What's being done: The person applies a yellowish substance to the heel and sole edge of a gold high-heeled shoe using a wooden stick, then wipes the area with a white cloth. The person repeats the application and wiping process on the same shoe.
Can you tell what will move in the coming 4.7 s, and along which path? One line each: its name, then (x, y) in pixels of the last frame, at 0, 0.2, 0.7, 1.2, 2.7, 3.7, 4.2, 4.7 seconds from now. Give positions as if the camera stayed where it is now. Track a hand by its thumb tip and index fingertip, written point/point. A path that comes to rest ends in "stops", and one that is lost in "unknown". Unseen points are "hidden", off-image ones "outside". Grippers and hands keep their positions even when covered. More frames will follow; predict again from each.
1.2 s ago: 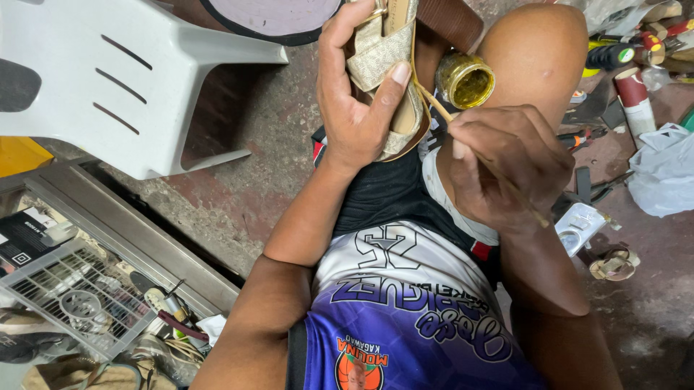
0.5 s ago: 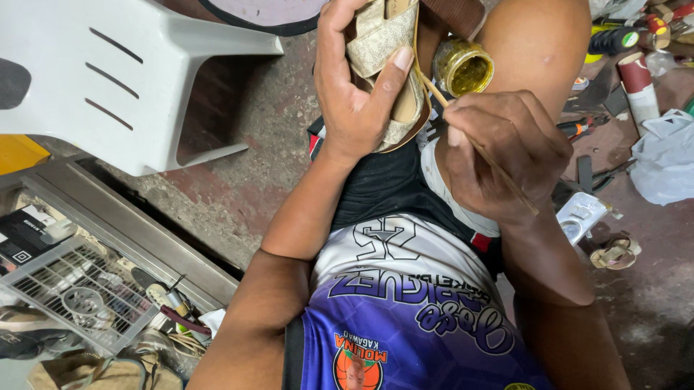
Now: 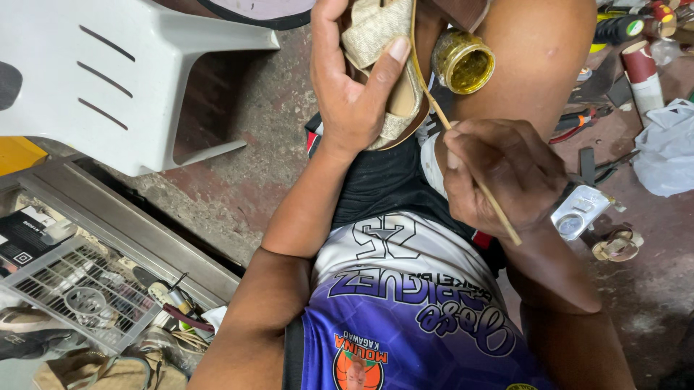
gold high-heeled shoe: (386, 50) (381, 48) (377, 46) (375, 46) (370, 51) (384, 54) (383, 53) (387, 58)
wooden stick: (468, 163) (461, 166) (462, 161) (472, 166) (484, 151) (469, 136) (464, 133) (468, 128)
left hand: (398, 46)/(362, 6) (392, 42)/(358, 7) (387, 42)/(356, 5) (379, 38)/outside (382, 47)/outside (399, 53)/(365, 1) stops
right hand: (451, 139)/(454, 133) (453, 150)/(453, 145) (451, 142)/(453, 138) (465, 154)/(468, 147) (454, 129)/(464, 126) (441, 107)/(448, 104) (442, 108)/(446, 100) (446, 104)/(451, 96)

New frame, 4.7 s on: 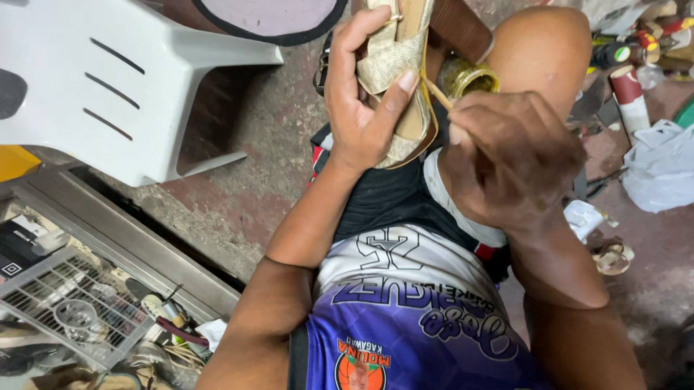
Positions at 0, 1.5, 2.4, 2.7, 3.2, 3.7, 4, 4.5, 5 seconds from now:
gold high-heeled shoe: (399, 74) (387, 68) (388, 71) (386, 68) (383, 65) (389, 68) (396, 72) stops
wooden stick: (477, 139) (447, 155) (463, 173) (467, 185) (484, 191) (463, 165) (476, 153) (487, 117) (474, 109)
left hand: (410, 73)/(381, 21) (392, 60)/(368, 16) (393, 66)/(372, 28) (390, 62)/(371, 26) (385, 59)/(366, 23) (396, 71)/(376, 25) (404, 75)/(384, 25) (408, 81)/(389, 24) (410, 80)/(390, 26)
right hand: (457, 117)/(462, 109) (430, 136)/(436, 126) (447, 151)/(449, 150) (454, 164)/(457, 163) (461, 172)/(475, 165) (443, 141)/(448, 137) (452, 128)/(461, 124) (466, 106)/(478, 95) (459, 89)/(469, 79)

